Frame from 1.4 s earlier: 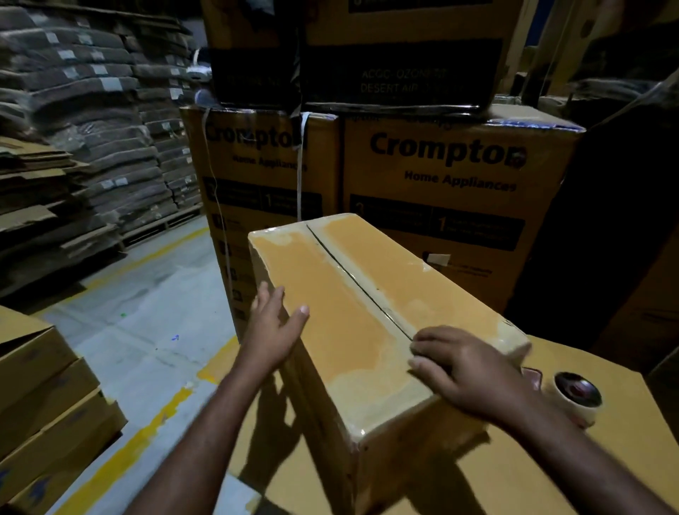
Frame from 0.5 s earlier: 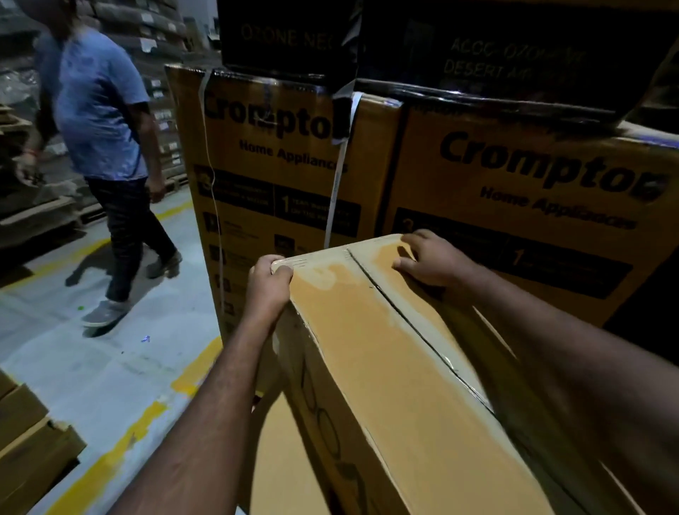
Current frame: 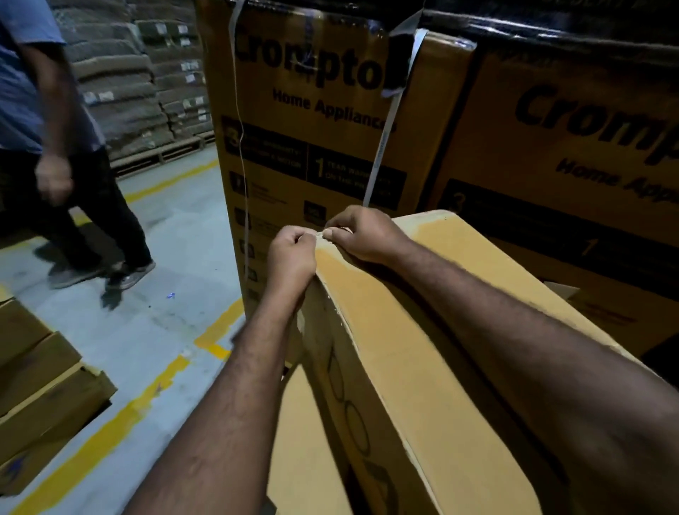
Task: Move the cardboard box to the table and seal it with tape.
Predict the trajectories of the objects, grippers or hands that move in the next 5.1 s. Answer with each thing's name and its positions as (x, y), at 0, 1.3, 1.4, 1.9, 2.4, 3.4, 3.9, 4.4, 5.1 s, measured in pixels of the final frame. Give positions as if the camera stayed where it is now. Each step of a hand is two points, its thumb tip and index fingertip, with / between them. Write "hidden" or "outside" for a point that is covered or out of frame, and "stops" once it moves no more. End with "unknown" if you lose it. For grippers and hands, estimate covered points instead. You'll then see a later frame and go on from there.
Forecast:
long brown taped cardboard box: (424, 372) (431, 363) (429, 363) (463, 392) outside hidden hidden hidden hidden
left hand: (307, 232)/(315, 232) (304, 233)/(316, 230) (303, 233)/(314, 227) (362, 296)/(317, 266) (486, 492)/(390, 416) unknown
right hand: (322, 227)/(326, 232) (440, 209)/(448, 222) (445, 208)/(452, 221) (454, 245)/(470, 225) (671, 436)/(640, 364) unknown

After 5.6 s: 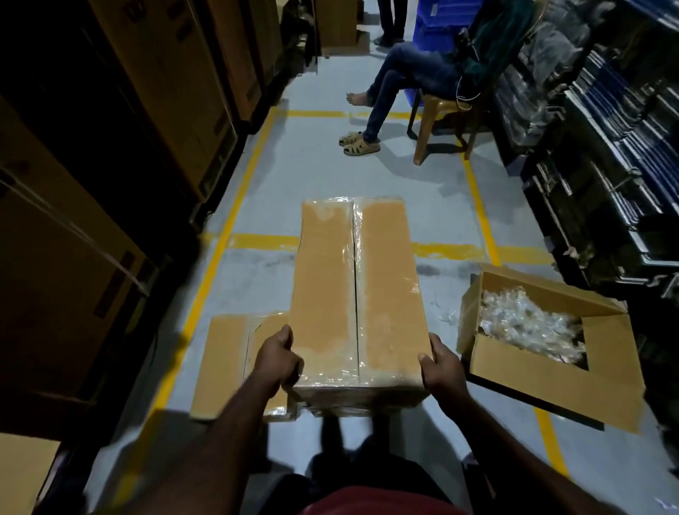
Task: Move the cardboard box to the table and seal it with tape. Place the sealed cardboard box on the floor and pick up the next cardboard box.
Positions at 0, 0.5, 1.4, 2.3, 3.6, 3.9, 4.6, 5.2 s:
left hand: (289, 371)/(282, 339) (284, 357)/(290, 318) (296, 338)/(280, 322) unknown
right hand: (422, 356)/(422, 334) (420, 349)/(419, 333) (316, 315)/(327, 299) unknown

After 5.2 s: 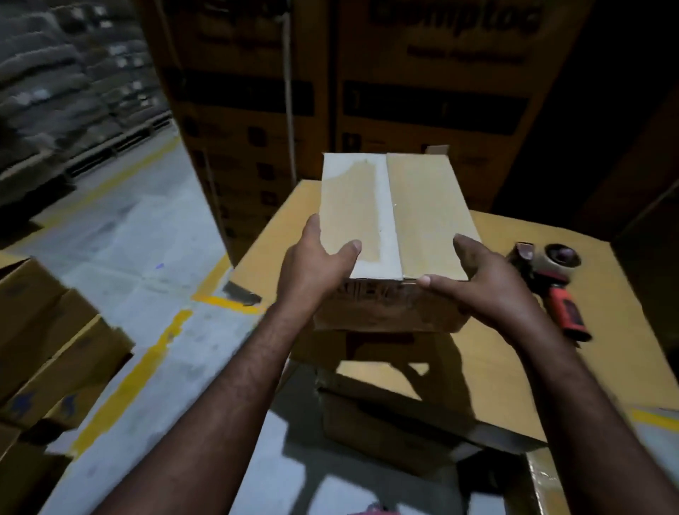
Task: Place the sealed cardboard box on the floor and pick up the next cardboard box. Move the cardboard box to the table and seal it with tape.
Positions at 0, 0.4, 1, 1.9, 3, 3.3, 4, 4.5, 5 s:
small beige cardboard box with white patch: (393, 236) (412, 261) (409, 261) (412, 286) (412, 286) (412, 286) (426, 283) (421, 286) (412, 288)
red and black tape dispenser with clear tape roll: (552, 285) (552, 285) (544, 274) (482, 178) (442, 180) (442, 196) (433, 199) (425, 192) (439, 227)
left hand: (357, 239)/(330, 218) (445, 279)/(434, 235) (448, 291)/(452, 257) (427, 131)/(453, 169) (408, 168)/(413, 169) (410, 173)/(412, 165) (402, 186)/(410, 185) (402, 189)/(407, 194) (419, 182)/(404, 197)
right hand: (415, 277)/(457, 232) (477, 268)/(487, 249) (536, 290)/(541, 301) (489, 233)/(518, 183) (428, 218)/(450, 177) (430, 230)/(442, 198) (413, 231)/(428, 201) (414, 217)/(430, 189) (424, 254)/(440, 221)

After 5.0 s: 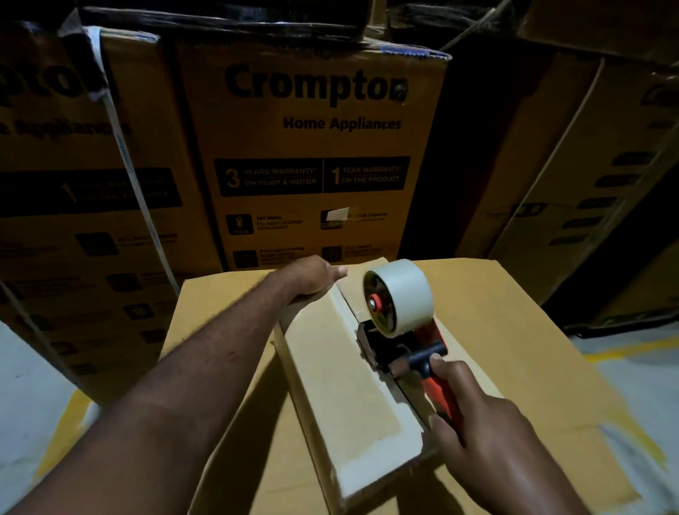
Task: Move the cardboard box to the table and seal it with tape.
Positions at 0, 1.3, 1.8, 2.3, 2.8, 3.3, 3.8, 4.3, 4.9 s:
small beige cardboard box with white patch: (371, 382) (392, 384) (398, 394) (391, 389) (392, 390) (391, 394) (394, 399) stops
red and black tape dispenser with clear tape roll: (405, 334) (480, 432) (505, 457) (526, 489) outside outside outside outside outside
left hand: (347, 268)/(331, 284) (414, 434)/(371, 375) (411, 437)/(385, 367) (406, 460)/(396, 365) (406, 462)/(412, 401) (405, 458)/(404, 392) (404, 459)/(407, 388) (417, 450)/(408, 393) (422, 473)/(408, 395)
right hand: (425, 401)/(427, 349) outside/(502, 473) outside/(525, 505) outside outside outside outside outside outside

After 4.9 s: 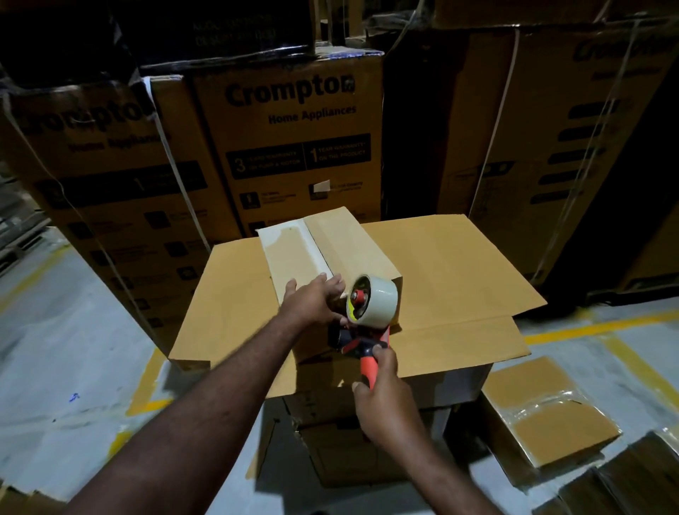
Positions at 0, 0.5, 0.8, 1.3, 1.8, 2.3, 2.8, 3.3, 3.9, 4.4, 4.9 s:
small beige cardboard box with white patch: (328, 278) (325, 275) (322, 272) (310, 263) (316, 269) (321, 276) (325, 274) (324, 255) stops
red and black tape dispenser with clear tape roll: (366, 327) (414, 291) (393, 245) (358, 210) (362, 210) (356, 210) (356, 205) (367, 198) (277, 193) (274, 210) (289, 229)
left hand: (345, 320)/(343, 280) (365, 290)/(347, 283) (350, 289)/(346, 264) (314, 296)/(324, 277) (335, 242)/(337, 227) (343, 215)/(341, 216) (346, 216)/(337, 219) (343, 213)/(348, 213) (236, 199)/(263, 225) (246, 246)/(247, 249) (239, 253)/(247, 271)
right hand: (358, 379)/(371, 344) (420, 334)/(429, 300) (399, 282)/(408, 252) (347, 240)/(366, 218) (346, 237)/(366, 218) (341, 242)/(356, 218) (345, 240)/(361, 215) (338, 234)/(360, 214) (298, 241)/(297, 203) (307, 248)/(296, 217) (319, 267)/(308, 237)

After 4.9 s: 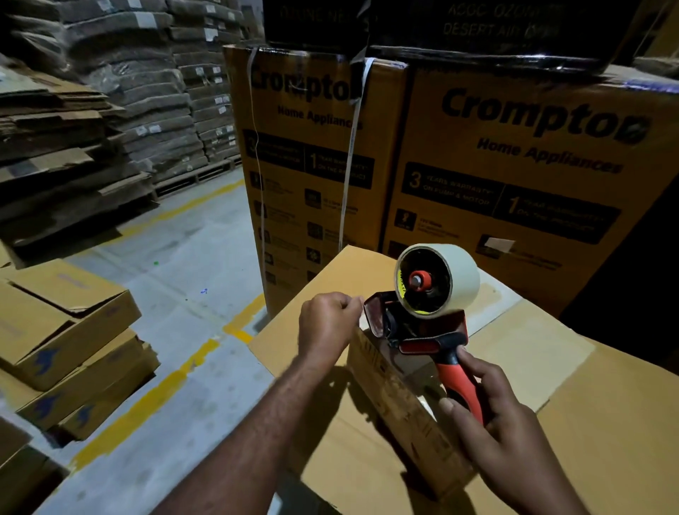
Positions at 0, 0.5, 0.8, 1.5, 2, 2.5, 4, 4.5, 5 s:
small beige cardboard box with white patch: (467, 366) (467, 366) (467, 366) (468, 366) (464, 357) (466, 339) (461, 343) (460, 347) (459, 352)
red and black tape dispenser with clear tape roll: (430, 327) (419, 348) (420, 358) (419, 359) (404, 339) (404, 284) (405, 357) (403, 372) (419, 421)
left hand: (356, 295)/(353, 321) (349, 305)/(355, 324) (352, 312)/(355, 334) (363, 309)/(368, 302) (363, 301)/(372, 293) (391, 268)/(390, 271) (405, 292)/(411, 271) unknown
right hand: (443, 415)/(451, 354) (445, 451)/(440, 383) (444, 460)/(442, 393) (444, 456)/(439, 388) (423, 419)/(426, 362) (400, 342)/(415, 305) (414, 440)/(433, 375) (412, 456)/(426, 388) outside/(457, 455)

